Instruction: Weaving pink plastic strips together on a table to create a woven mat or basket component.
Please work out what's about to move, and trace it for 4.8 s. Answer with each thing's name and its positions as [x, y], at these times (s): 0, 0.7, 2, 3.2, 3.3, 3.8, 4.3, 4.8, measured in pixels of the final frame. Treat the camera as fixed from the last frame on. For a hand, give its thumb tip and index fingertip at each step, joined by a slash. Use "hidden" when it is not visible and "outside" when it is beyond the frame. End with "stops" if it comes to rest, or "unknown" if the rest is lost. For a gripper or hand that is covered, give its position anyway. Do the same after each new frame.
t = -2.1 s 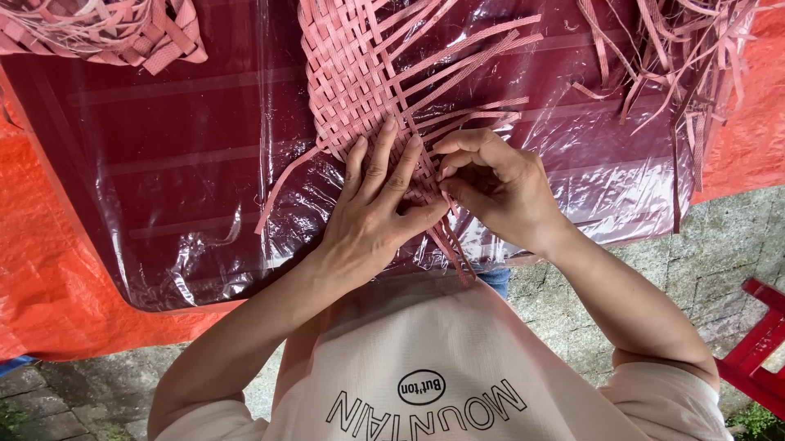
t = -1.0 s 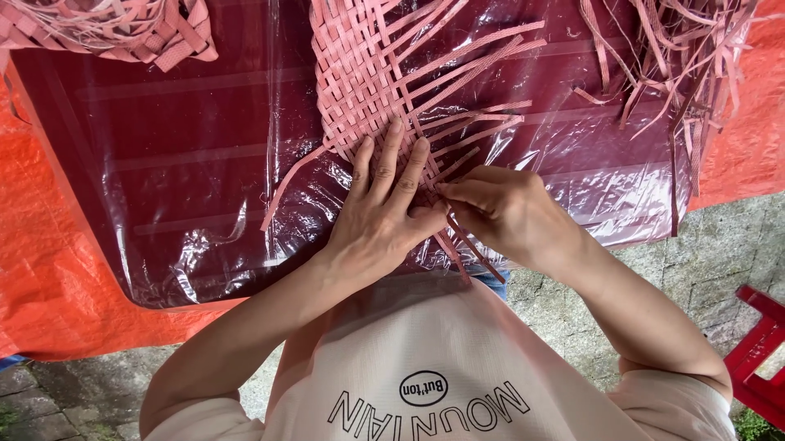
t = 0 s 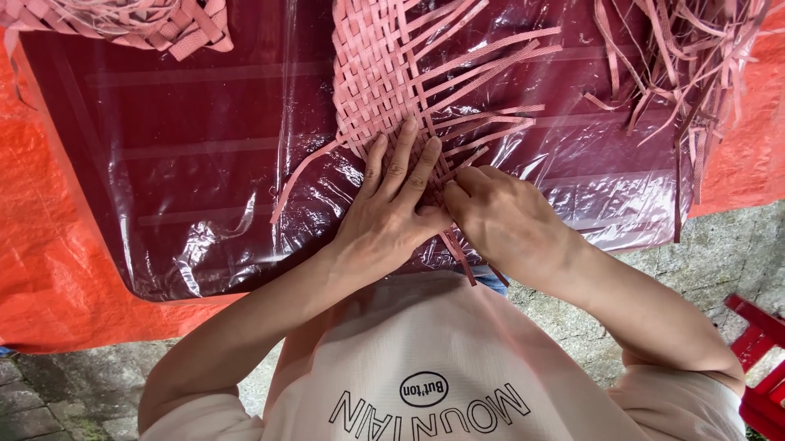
left hand: [445, 209]/[447, 212] [439, 201]/[437, 209] [445, 204]/[455, 196] [442, 200]/[443, 200] [441, 202]/[443, 198] [441, 203]/[445, 200] [439, 205]/[445, 206] [438, 202]/[441, 200]
right hand: [488, 189]/[467, 218] [452, 190]/[445, 188] [435, 176]/[441, 137] [439, 157]/[431, 158] [437, 160]/[431, 156] [444, 173]/[427, 160] [436, 177]/[427, 167] [420, 175]/[427, 179]

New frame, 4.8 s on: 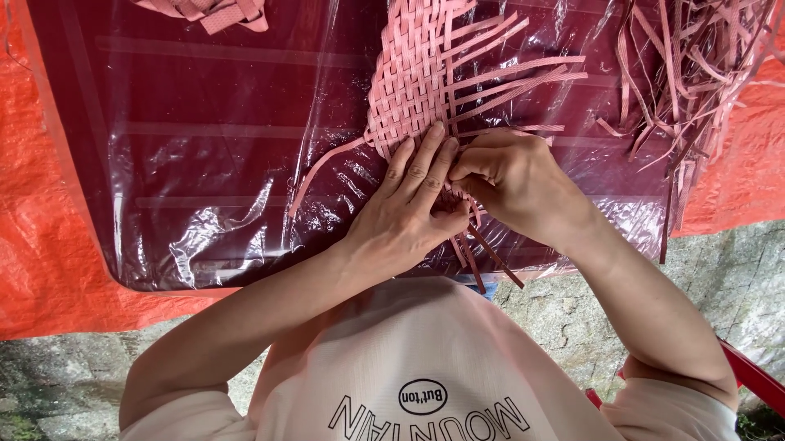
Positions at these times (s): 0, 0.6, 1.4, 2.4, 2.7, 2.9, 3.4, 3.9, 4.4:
left hand: [458, 208]/[465, 207] [464, 210]/[460, 211] [461, 208]/[465, 207] [462, 206]/[457, 211] [461, 208]/[459, 211] [461, 210]/[452, 216] [452, 206]/[472, 205] [454, 203]/[465, 201] [452, 204]/[472, 200]
right hand: [448, 181]/[454, 186] [475, 172]/[470, 172] [468, 179]/[460, 159] [465, 177]/[458, 177] [463, 176]/[459, 172] [470, 179]/[456, 166] [481, 177]/[462, 189] [456, 157]/[487, 170] [464, 171]/[466, 161]

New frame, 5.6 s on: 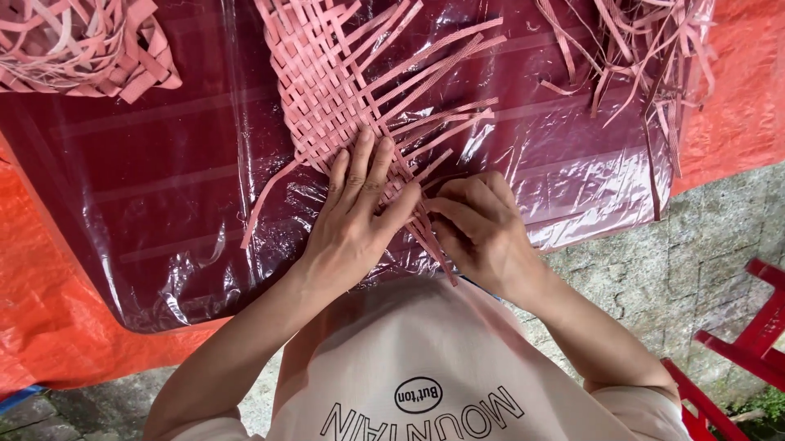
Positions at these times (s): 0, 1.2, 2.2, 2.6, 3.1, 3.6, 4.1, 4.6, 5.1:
pink woven strip panel: [341, 100] [341, 102] [334, 107] [332, 109] [330, 114] [333, 112] stops
left hand: [389, 198]/[418, 177] [417, 213]/[409, 181] [417, 216]/[401, 184] [398, 208]/[398, 174] [419, 219]/[399, 170] [412, 224]/[397, 173] [417, 218]/[396, 173] [418, 221]/[392, 173] [406, 226]/[393, 176]
right hand: [432, 222]/[430, 202] [425, 213]/[424, 192] [441, 238]/[426, 240] [448, 251]/[428, 246] [446, 278]/[435, 260] [436, 236]/[420, 237] [423, 201]/[430, 197] [426, 216]/[411, 233] [436, 216]/[431, 230]

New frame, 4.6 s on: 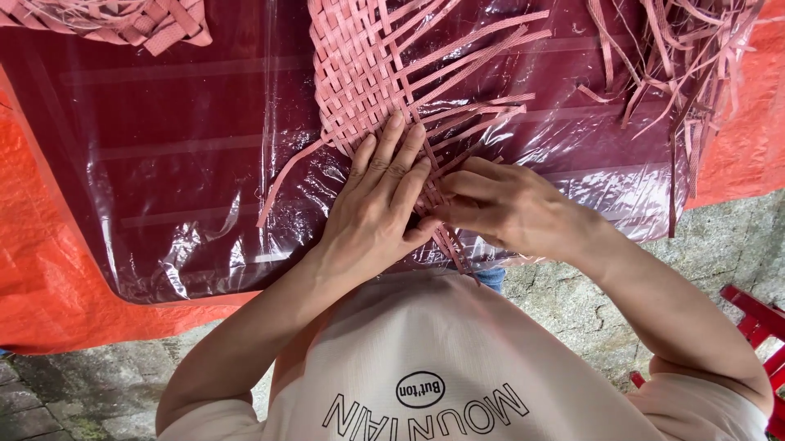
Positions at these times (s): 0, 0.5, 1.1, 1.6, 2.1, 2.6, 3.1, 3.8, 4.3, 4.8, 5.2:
left hand: [447, 212]/[426, 160] [429, 217]/[426, 163] [440, 216]/[427, 163] [449, 212]/[426, 157] [448, 212]/[428, 154] [438, 216]/[426, 160] [448, 212]/[427, 154] [439, 203]/[429, 163] [433, 199]/[421, 175] [431, 209]/[423, 177] [427, 207]/[425, 176]
right hand: [454, 208]/[439, 224] [462, 209]/[457, 223] [428, 207]/[442, 203] [441, 216]/[430, 201] [442, 213]/[437, 203] [436, 216]/[445, 208] [441, 220]/[438, 198] [458, 208]/[445, 200] [449, 196]/[449, 190] [452, 200]/[444, 199] [448, 199]/[442, 197]

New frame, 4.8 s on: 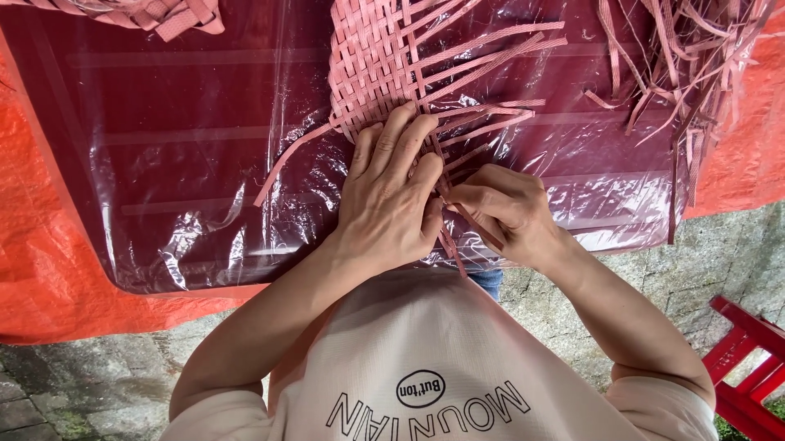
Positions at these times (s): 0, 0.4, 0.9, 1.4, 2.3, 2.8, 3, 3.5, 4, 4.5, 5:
left hand: [436, 207]/[430, 175] [432, 205]/[432, 174] [428, 205]/[433, 174] [434, 208]/[434, 174] [436, 200]/[436, 182] [432, 190]/[441, 161] [407, 186]/[436, 155] [384, 189]/[437, 151] [377, 190]/[431, 150] [380, 185]/[435, 154] [395, 202]/[409, 193]
right hand: [458, 199]/[450, 197] [454, 198]/[448, 195] [450, 235]/[452, 212] [452, 217]/[452, 208] [454, 201]/[455, 188] [445, 219]/[441, 206] [444, 219]/[437, 206] [437, 237]/[442, 209] [429, 214]/[426, 215] [418, 228]/[422, 214] [429, 261]/[420, 211]

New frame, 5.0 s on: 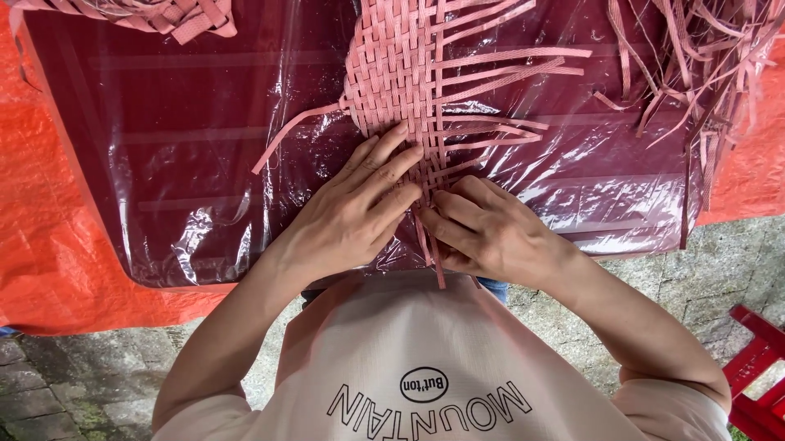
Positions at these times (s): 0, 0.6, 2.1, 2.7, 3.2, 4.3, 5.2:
left hand: [399, 202]/[413, 194] [415, 211]/[417, 218] [418, 208]/[416, 212] [417, 203]/[411, 210] [413, 201]/[421, 197] [417, 208]/[413, 211] [415, 213]/[410, 226]
right hand: [434, 261]/[425, 211] [440, 234]/[425, 224] [432, 205]/[438, 194] [423, 197]/[421, 189] [471, 268]/[437, 209] [429, 175]/[416, 189] [434, 196]/[414, 213]

